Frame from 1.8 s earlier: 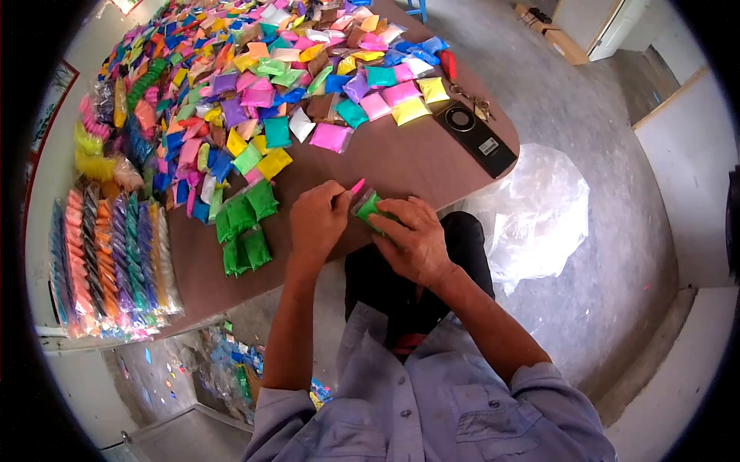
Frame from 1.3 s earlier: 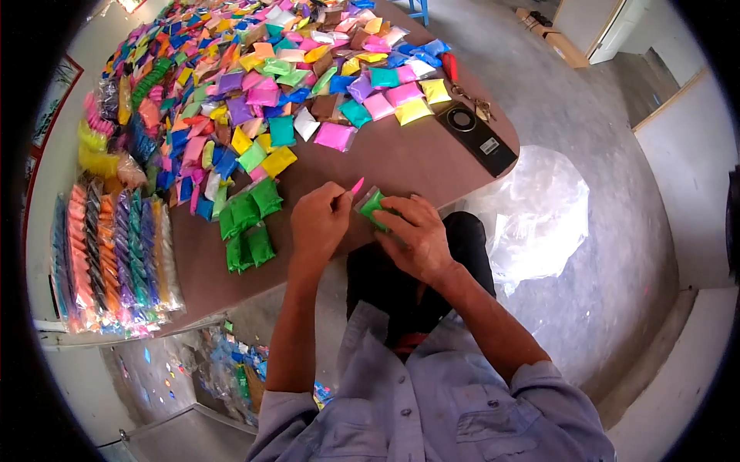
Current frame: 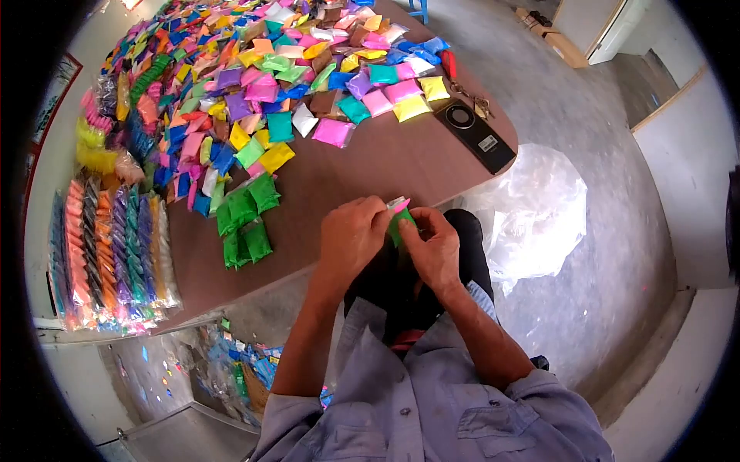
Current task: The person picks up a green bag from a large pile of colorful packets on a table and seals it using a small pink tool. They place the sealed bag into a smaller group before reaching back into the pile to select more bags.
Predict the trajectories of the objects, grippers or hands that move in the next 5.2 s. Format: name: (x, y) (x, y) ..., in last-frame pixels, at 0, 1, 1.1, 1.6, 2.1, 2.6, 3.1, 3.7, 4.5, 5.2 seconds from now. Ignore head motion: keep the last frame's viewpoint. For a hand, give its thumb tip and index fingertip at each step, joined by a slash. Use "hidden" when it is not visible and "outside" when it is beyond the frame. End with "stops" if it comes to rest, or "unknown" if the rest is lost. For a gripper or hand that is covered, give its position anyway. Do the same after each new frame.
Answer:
small pink tool: (398, 208) (321, 227) (282, 232) (188, 257) (190, 255) (191, 255) (196, 256) (195, 255) (193, 254) (189, 255)
green clay bag: (400, 225) (391, 200) (387, 190) (381, 196) (376, 196) (373, 196) (374, 195) (371, 194) (371, 194) (284, 226)
left hand: (387, 213)/(377, 214) (316, 239)/(313, 241) (277, 247)/(276, 248) (188, 267)/(191, 270) (189, 266)/(191, 269) (191, 265)/(193, 269) (194, 265)/(196, 269) (195, 264)/(195, 264) (192, 265)/(193, 266) (189, 265)/(190, 267)
right hand: (403, 222)/(410, 214) (392, 206)/(399, 191) (384, 195)/(392, 179) (377, 224)/(377, 190) (368, 223)/(371, 184) (364, 232)/(369, 185) (370, 228)/(370, 186) (362, 224)/(368, 182) (369, 215)/(363, 183) (285, 242)/(269, 222)

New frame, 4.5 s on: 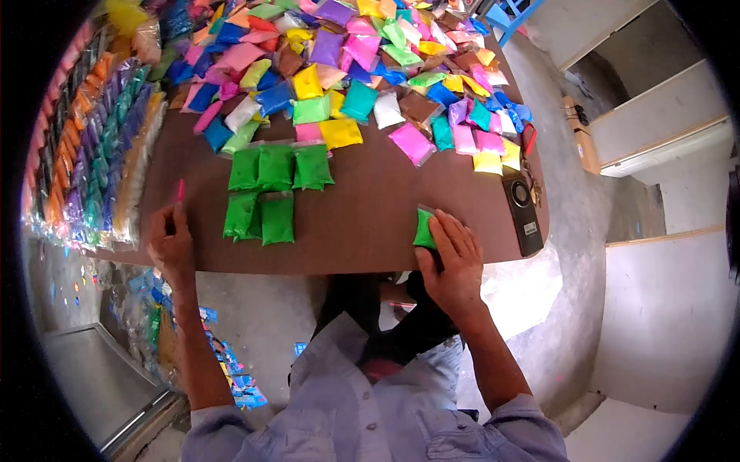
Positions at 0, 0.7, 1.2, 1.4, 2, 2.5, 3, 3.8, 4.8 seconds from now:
small pink tool: (180, 193) (179, 193) (180, 192) (180, 194) (182, 195) (183, 197) (180, 202) (186, 207) (186, 203)
green clay bag: (424, 228) (317, 216) stops
right hand: (422, 251)/(434, 220) (320, 240)/(315, 211) (315, 240)/(312, 210) (321, 241)/(323, 209) (391, 151)/(395, 132) (403, 75)/(406, 65) (389, 59)/(395, 46) outside outside

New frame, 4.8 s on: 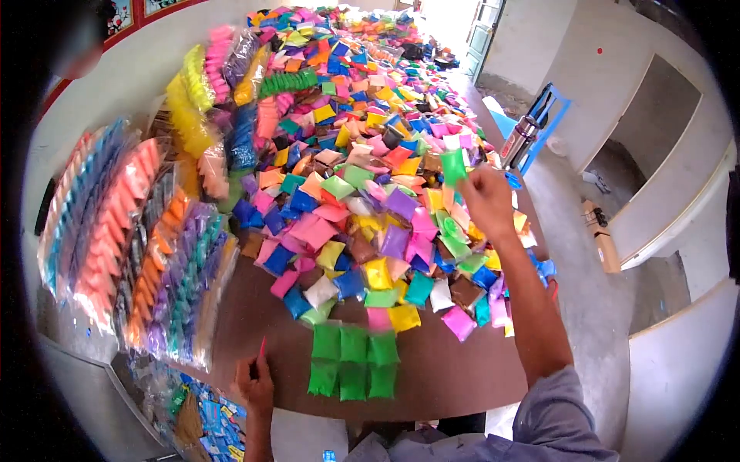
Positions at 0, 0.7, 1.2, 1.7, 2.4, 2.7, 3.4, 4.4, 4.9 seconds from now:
small pink tool: (262, 348) (271, 353) (271, 364) stops
green clay bag: (453, 166) (471, 398) (449, 455) (446, 455) outside outside stops
left hand: (260, 358)/(257, 361) (270, 369)/(264, 370) outside/(449, 452) (442, 461)/(436, 457) outside outside (424, 461)/outside outside (416, 458)/outside
right hand: (461, 181)/(470, 189) (477, 405)/(472, 411) (457, 443)/(451, 456) (452, 454)/(444, 448) (446, 456)/outside (435, 460)/outside (433, 455)/(424, 457) (428, 455)/(418, 460) (426, 455)/(415, 457)

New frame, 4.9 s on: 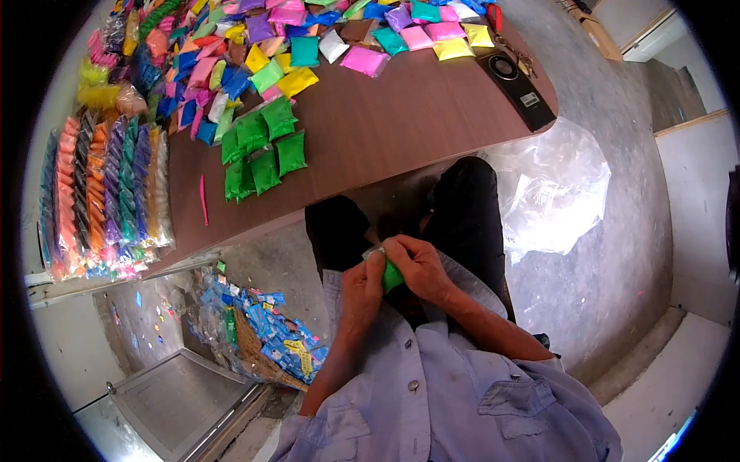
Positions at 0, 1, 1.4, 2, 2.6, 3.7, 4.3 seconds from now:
green clay bag: (390, 271) (382, 258) (389, 248) (386, 253) (390, 266) (388, 235) (390, 132)
left hand: (377, 254)/(382, 278) (390, 261)/(389, 271) (397, 263)/(396, 275) (389, 255)/(388, 271) (377, 252)/(382, 269) (376, 221)/(377, 225) (380, 113)/(375, 120)
right hand: (389, 245)/(382, 254) (391, 240)/(388, 256) (401, 230)/(395, 252) (396, 234)/(388, 252) (389, 243)/(384, 251) (389, 215)/(386, 215) (390, 106)/(392, 106)

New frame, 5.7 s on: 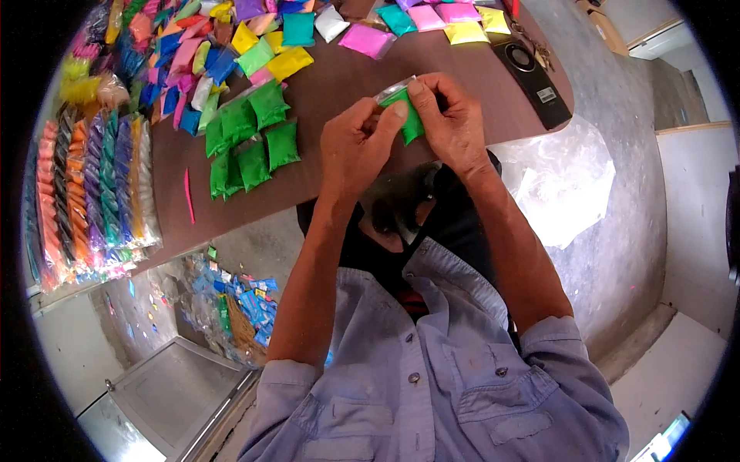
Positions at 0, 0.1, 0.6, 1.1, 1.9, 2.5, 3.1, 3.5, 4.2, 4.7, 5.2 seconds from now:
green clay bag: (404, 112) (399, 112) (400, 105) (393, 99) (397, 92) (394, 89) (393, 95) (392, 105) (394, 115) stops
right hand: (413, 87)/(411, 91) (408, 87)/(406, 89) (411, 87)/(407, 92) (404, 88)/(399, 94) (410, 85)/(403, 90) (407, 90)/(401, 89) (407, 92)/(402, 92) (404, 98)/(399, 96) stops

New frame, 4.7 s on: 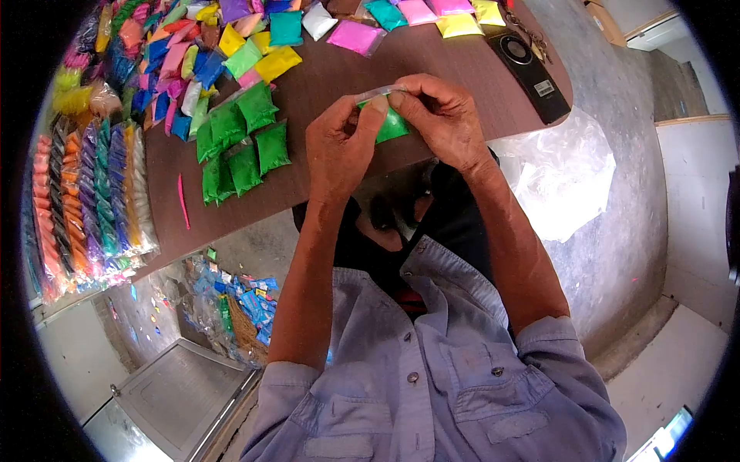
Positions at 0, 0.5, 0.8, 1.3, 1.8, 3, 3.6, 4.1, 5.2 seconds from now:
green clay bag: (387, 118) (387, 119) (387, 119) (387, 118) (386, 32) hidden hidden hidden hidden
left hand: (381, 104)/(377, 108) (377, 104)/(374, 111) (379, 104)/(377, 103) (380, 103)/(376, 104) (377, 7)/(376, 16) outside/(358, 18) outside/(361, 17) outside/(361, 21) outside/(366, 15)
right hand: (396, 99)/(391, 94) (393, 102)/(390, 99) (395, 100)/(390, 99) (395, 98)/(392, 96) (392, 11)/(391, 19) outside/(370, 1) outside/(372, 1) outside/(372, 3) outside

